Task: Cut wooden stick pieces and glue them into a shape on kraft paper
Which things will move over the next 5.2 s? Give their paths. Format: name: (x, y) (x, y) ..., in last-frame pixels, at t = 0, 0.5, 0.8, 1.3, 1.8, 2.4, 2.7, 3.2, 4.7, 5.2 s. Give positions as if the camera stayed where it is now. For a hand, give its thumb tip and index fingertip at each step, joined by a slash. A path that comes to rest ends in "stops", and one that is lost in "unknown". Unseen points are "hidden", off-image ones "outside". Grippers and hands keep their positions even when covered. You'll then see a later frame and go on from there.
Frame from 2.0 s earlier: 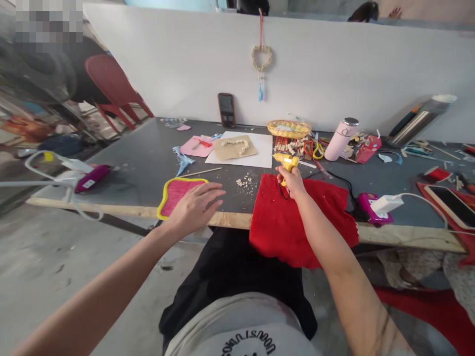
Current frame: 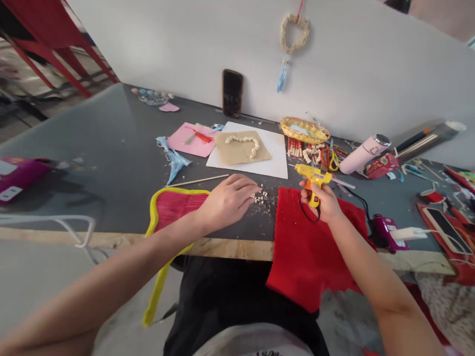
yellow hot glue gun: (314, 177) (300, 174) (298, 176) (297, 176) (300, 182) (293, 188) (293, 188) (293, 187) (294, 188) (298, 179)
left hand: (253, 196)/(261, 192) (253, 173)/(261, 173) (255, 184)/(258, 187) (253, 189)/(253, 195) (264, 176)/(261, 177) (265, 183)/(263, 180) (266, 184)/(264, 182) (266, 184)/(264, 182) (266, 183)/(265, 181) (265, 178)/(262, 176)
right hand: (311, 184)/(307, 182) (304, 180)/(296, 183) (303, 181)/(294, 186) (301, 181)/(293, 187) (303, 192)/(293, 195) (296, 199)/(287, 204) (295, 200)/(287, 205) (294, 198)/(289, 205) (294, 198)/(289, 207) (305, 184)/(293, 187)

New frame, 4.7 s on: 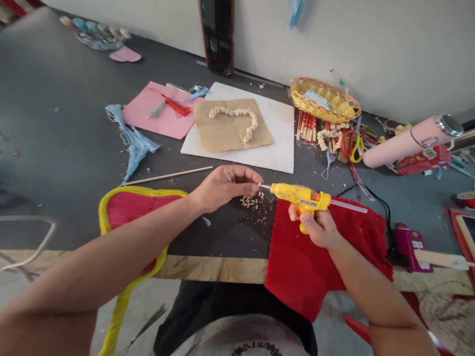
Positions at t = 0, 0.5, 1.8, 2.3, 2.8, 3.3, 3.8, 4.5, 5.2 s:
yellow hot glue gun: (301, 197) (309, 186) (304, 173) stops
small cut wooden stick piece: (260, 185) (256, 179) (253, 169) (257, 179) (265, 190) stops
left hand: (262, 189)/(261, 183) (260, 183)/(257, 177) (252, 173)/(252, 168) (255, 180)/(258, 178) (260, 191)/(266, 192) stops
right hand: (301, 214)/(292, 220) (319, 194)/(301, 193) (260, 202)/(249, 199) (265, 197)/(263, 199) (268, 194)/(269, 197) stops

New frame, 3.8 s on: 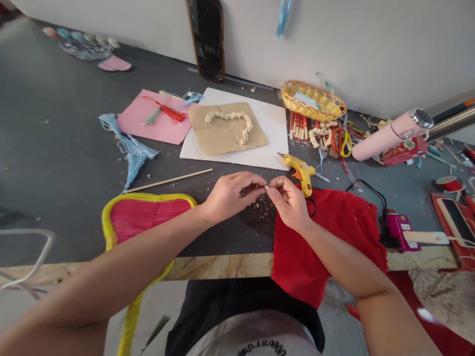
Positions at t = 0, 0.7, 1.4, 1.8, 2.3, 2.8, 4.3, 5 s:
right hand: (269, 189)/(268, 191) (270, 190)/(268, 191) (269, 190)/(268, 191) (269, 189)/(268, 191) (265, 193)/(262, 193) (257, 200)/(251, 202) (268, 191)/(269, 192) (271, 190)/(269, 187)

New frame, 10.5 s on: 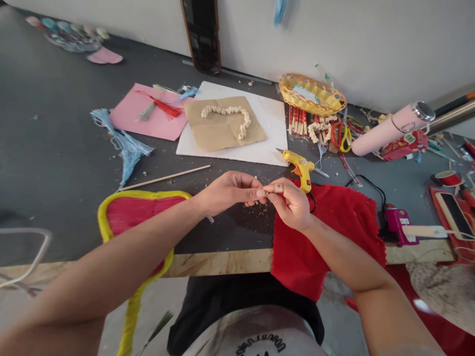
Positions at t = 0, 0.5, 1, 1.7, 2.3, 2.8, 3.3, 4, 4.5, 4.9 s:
yellow hot glue gun: (299, 164) (299, 164) (299, 164) (299, 164) (300, 160) (311, 157) (296, 173) stops
small cut wooden stick piece: (265, 193) (264, 193) (264, 193) (256, 175) (253, 165) (247, 165) stops
left hand: (268, 194)/(265, 200) (269, 194)/(263, 198) (269, 195)/(262, 199) (258, 177)/(256, 181) (253, 169)/(252, 170) (246, 169)/(246, 171) stops
right hand: (269, 194)/(262, 192) (266, 196)/(264, 194) (267, 196)/(261, 194) (325, 162)/(324, 163) (304, 171)/(315, 167) (308, 179)/(305, 168) (301, 192)/(289, 198) (297, 193)/(293, 200) (297, 191)/(290, 199) (301, 188)/(290, 195)

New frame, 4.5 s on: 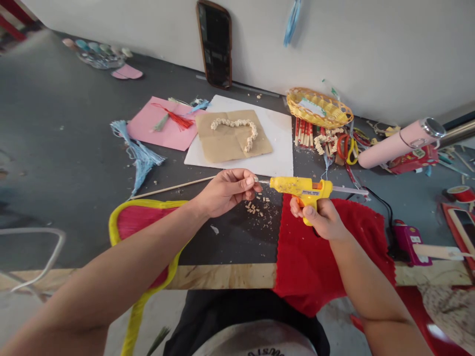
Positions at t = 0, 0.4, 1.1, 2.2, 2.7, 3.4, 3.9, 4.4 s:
yellow hot glue gun: (302, 189) (302, 189) (301, 174) stops
small cut wooden stick piece: (255, 179) (256, 179) (256, 177) (271, 204) (271, 206) (270, 214) (270, 214) (272, 210)
left hand: (255, 182)/(254, 184) (256, 181)/(254, 183) (256, 181)/(254, 183) (273, 206)/(270, 206) (273, 208)/(270, 208) (274, 215)/(268, 217) (275, 216)/(269, 218) (277, 213)/(272, 214)
right hand: (304, 207)/(296, 214) (309, 204)/(297, 210) (309, 182)/(306, 179) (278, 206)/(276, 205) (276, 207)/(274, 208) (274, 216)/(267, 209) (273, 217)/(267, 211) (274, 214)/(272, 209)

